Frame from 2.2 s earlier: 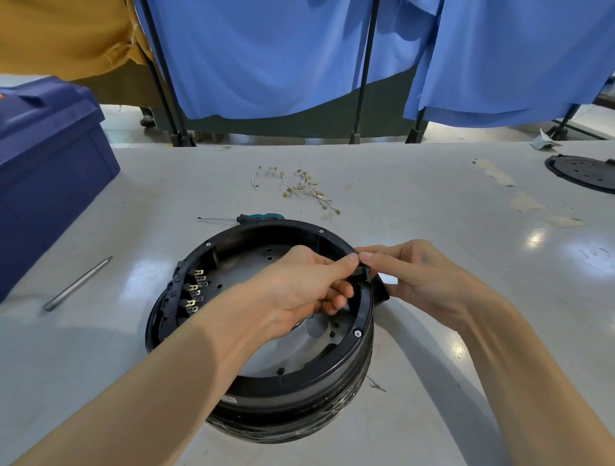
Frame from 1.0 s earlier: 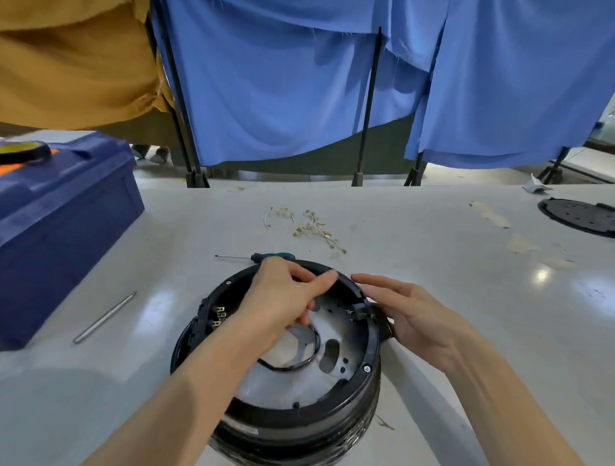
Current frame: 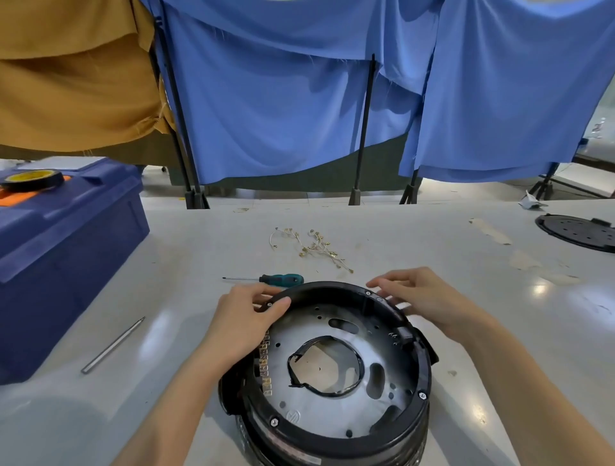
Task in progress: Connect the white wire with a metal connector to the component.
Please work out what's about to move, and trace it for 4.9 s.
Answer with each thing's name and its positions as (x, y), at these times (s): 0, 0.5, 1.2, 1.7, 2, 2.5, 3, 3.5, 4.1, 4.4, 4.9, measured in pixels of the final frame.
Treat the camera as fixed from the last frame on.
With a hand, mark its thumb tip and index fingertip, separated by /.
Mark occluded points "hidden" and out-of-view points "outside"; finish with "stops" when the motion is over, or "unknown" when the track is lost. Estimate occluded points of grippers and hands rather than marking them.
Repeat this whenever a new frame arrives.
round black base: (330, 377) (328, 360) (327, 361) (328, 367) stops
white wire with brass connectors: (292, 234) (292, 234) (322, 241) (309, 234) (309, 236) (305, 239) (304, 257) (330, 273) (330, 291) (334, 297) (325, 308)
left hand: (288, 297)/(288, 291) (291, 289)/(293, 282) (290, 289)/(293, 283) (227, 228)/(234, 237) (250, 240)/(263, 244) (281, 261)/(278, 232) (306, 270)/(299, 235) (331, 292)/(318, 242) (320, 275)/(322, 284) (319, 275)/(321, 289) (317, 291)/(318, 307)
right hand: (376, 281)/(367, 289) (350, 271)/(357, 275) (370, 251)/(370, 254) (380, 255)/(378, 259) (387, 262)/(386, 265) (385, 270)/(374, 269) (366, 234)/(355, 228) (329, 250)/(322, 262) (322, 285)/(324, 292) (321, 292)/(324, 299) (318, 293)/(323, 299)

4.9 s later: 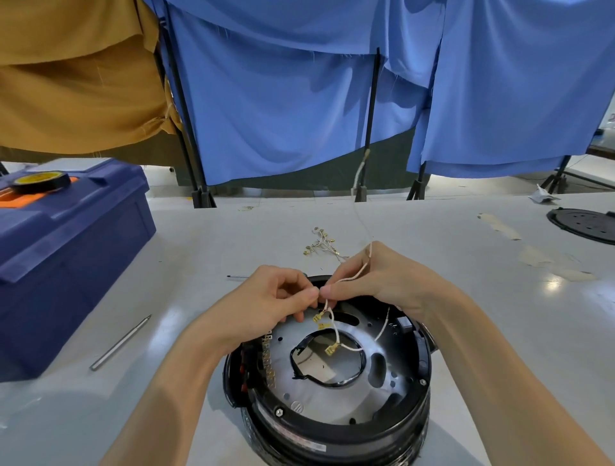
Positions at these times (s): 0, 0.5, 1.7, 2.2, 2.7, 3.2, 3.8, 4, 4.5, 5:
white wire with brass connectors: (328, 306) (309, 329) (286, 340) (286, 342) (285, 344) (284, 354) (284, 341) (283, 342) (283, 346) (282, 338)
left hand: (319, 289)/(319, 304) (269, 270)/(285, 280) (269, 304)/(276, 297) (268, 304)/(274, 298) (267, 304)/(272, 296) (267, 304)/(273, 298) (247, 333)/(248, 330) (244, 336)/(246, 332) (219, 337)/(230, 339) (235, 327)/(246, 327)
right hand: (320, 290)/(325, 296) (302, 327)/(305, 331) (286, 340)/(285, 340) (286, 338)/(285, 339) (285, 339)/(285, 336) (281, 342)/(279, 336) (279, 342)/(281, 343) (278, 342)/(281, 343) (282, 341)/(282, 338) (278, 338)/(286, 346)

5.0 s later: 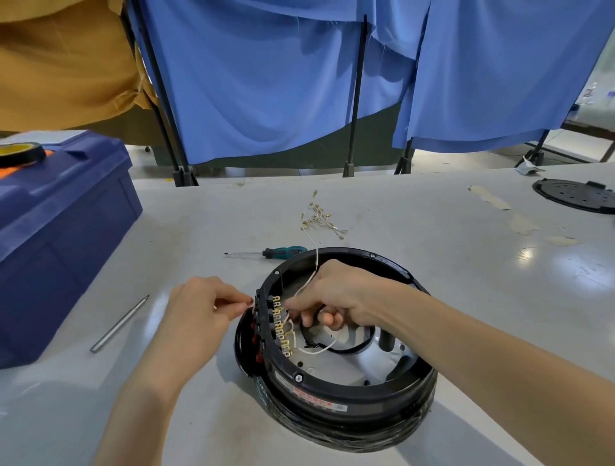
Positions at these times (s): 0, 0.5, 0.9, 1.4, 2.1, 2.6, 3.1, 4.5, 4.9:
left hand: (242, 301)/(254, 300) (282, 295)/(266, 312) (280, 302)/(254, 332) (275, 300)/(249, 346) (274, 303)/(252, 351) (274, 301)/(256, 345) (277, 302)/(254, 342) (286, 311)/(253, 366) (280, 309)/(255, 366)
right hand: (286, 309)/(295, 317) (284, 323)/(298, 328) (291, 321)/(297, 324) (294, 319)/(301, 318) (294, 321)/(298, 323) (292, 326)/(296, 325) (291, 328)/(294, 328) (294, 336)/(302, 346) (294, 341)/(293, 343)

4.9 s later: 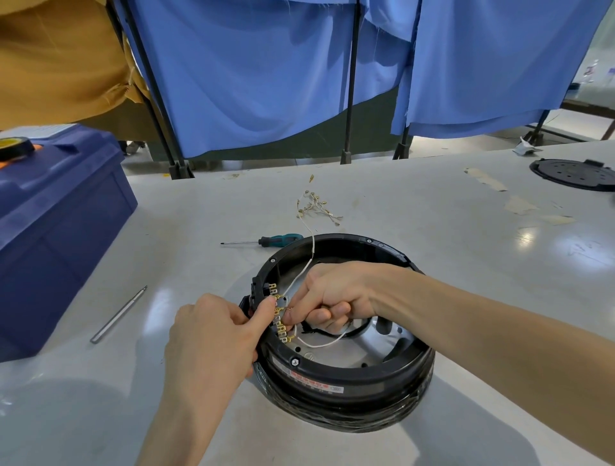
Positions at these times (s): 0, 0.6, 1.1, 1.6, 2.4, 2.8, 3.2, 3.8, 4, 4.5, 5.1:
left hand: (275, 293)/(252, 350) (275, 293)/(251, 342) (275, 293)/(248, 347) (276, 295)/(248, 349) (281, 305)/(265, 357) (279, 303)/(269, 351) (274, 306)/(263, 358) (273, 305)/(262, 366) (274, 309)/(263, 369) (264, 324)/(266, 356) (292, 328)/(276, 357)
right hand: (291, 325)/(289, 327) (289, 324)/(304, 314) (293, 322)/(298, 332) (291, 327)/(294, 326) (297, 340)/(298, 348) (297, 336)/(302, 346) (298, 331)/(299, 345) (300, 333)/(301, 342) (300, 335)/(299, 343) (305, 339)/(301, 339) (307, 340)/(299, 342)

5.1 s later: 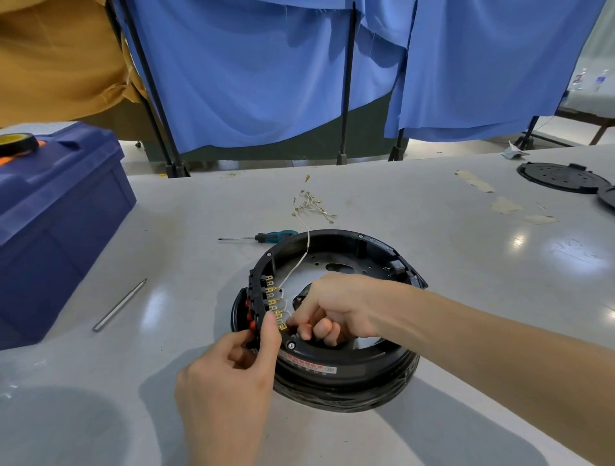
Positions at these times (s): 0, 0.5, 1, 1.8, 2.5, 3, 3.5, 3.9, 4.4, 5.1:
round black base: (329, 319) (328, 318) (328, 318) (329, 319) (330, 320) (331, 314) (322, 314) (301, 310) (296, 312) (296, 312)
white wire with brass connectors: (283, 300) (282, 299) (282, 299) (284, 295) (284, 288) (321, 256) (317, 256) (297, 241) (321, 214) (339, 214)
left hand: (286, 312)/(271, 341) (275, 321)/(269, 343) (272, 320)/(265, 351) (276, 320)/(263, 310) (278, 297)/(263, 280) (327, 259)/(331, 234) (302, 268)/(307, 276) (307, 251)/(300, 223) (309, 211)/(317, 227) (332, 219)/(339, 221)
right hand: (301, 327)/(293, 329) (301, 324)/(296, 323) (299, 317)/(299, 328) (287, 315)/(293, 313) (322, 271)/(330, 284) (333, 230)/(323, 251) (334, 193)/(330, 213) (331, 198)/(314, 212) (330, 202)/(325, 212) (347, 201)/(341, 218)

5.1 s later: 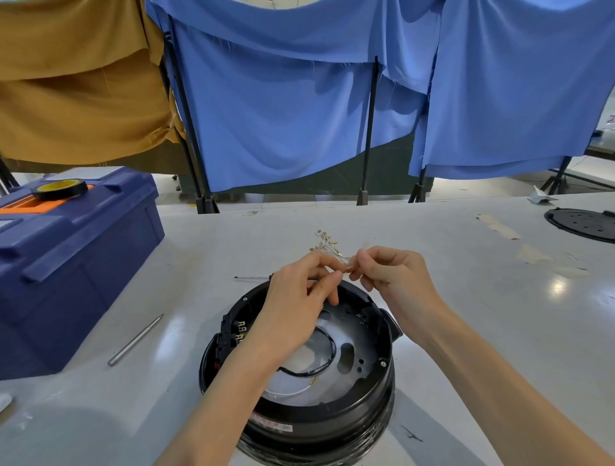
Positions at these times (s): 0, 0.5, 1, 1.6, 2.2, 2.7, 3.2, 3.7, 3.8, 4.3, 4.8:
round black base: (300, 365) (300, 368) (300, 370) (300, 370) (300, 370) (300, 371) (308, 360) (305, 351) stops
white wire with brass connectors: (346, 267) (323, 322) (335, 320) (262, 338) (261, 336) (262, 336) (308, 340) stops
white wire with brass connectors: (329, 246) (329, 246) (329, 246) (329, 246) (329, 246) (329, 246) (329, 246) (329, 246) (329, 246) (330, 247) (347, 242)
left hand: (340, 271)/(346, 274) (346, 313)/(346, 318) (352, 316)/(352, 323) (355, 314)/(352, 320) (357, 314)/(352, 316) (366, 315)/(356, 314) (323, 293)/(321, 271) (303, 280)/(307, 258) (302, 280)/(307, 259) (302, 278)/(308, 257) (305, 282)/(307, 259)
right hand: (356, 252)/(349, 270) (354, 287)/(346, 280) (359, 285)/(346, 283) (360, 286)/(344, 286) (359, 286)/(345, 291) (360, 286)/(345, 289) (363, 286)/(349, 285) (352, 267)/(350, 272) (353, 261)/(348, 259) (354, 260)/(352, 264) (388, 251)/(385, 255)

